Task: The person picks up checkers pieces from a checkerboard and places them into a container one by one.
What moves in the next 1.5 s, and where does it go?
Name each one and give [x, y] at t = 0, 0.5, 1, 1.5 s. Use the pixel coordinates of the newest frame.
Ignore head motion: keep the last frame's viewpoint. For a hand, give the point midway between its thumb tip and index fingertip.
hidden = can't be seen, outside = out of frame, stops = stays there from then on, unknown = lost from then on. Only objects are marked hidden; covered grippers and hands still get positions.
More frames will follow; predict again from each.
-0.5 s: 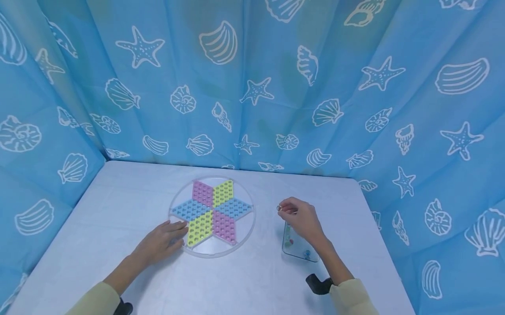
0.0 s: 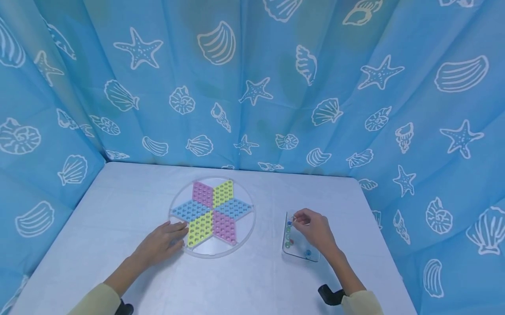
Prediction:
small glass marble: [294, 219] [298, 226] [296, 231] hidden
right hand: [295, 217] [299, 225] [297, 230] [295, 233]

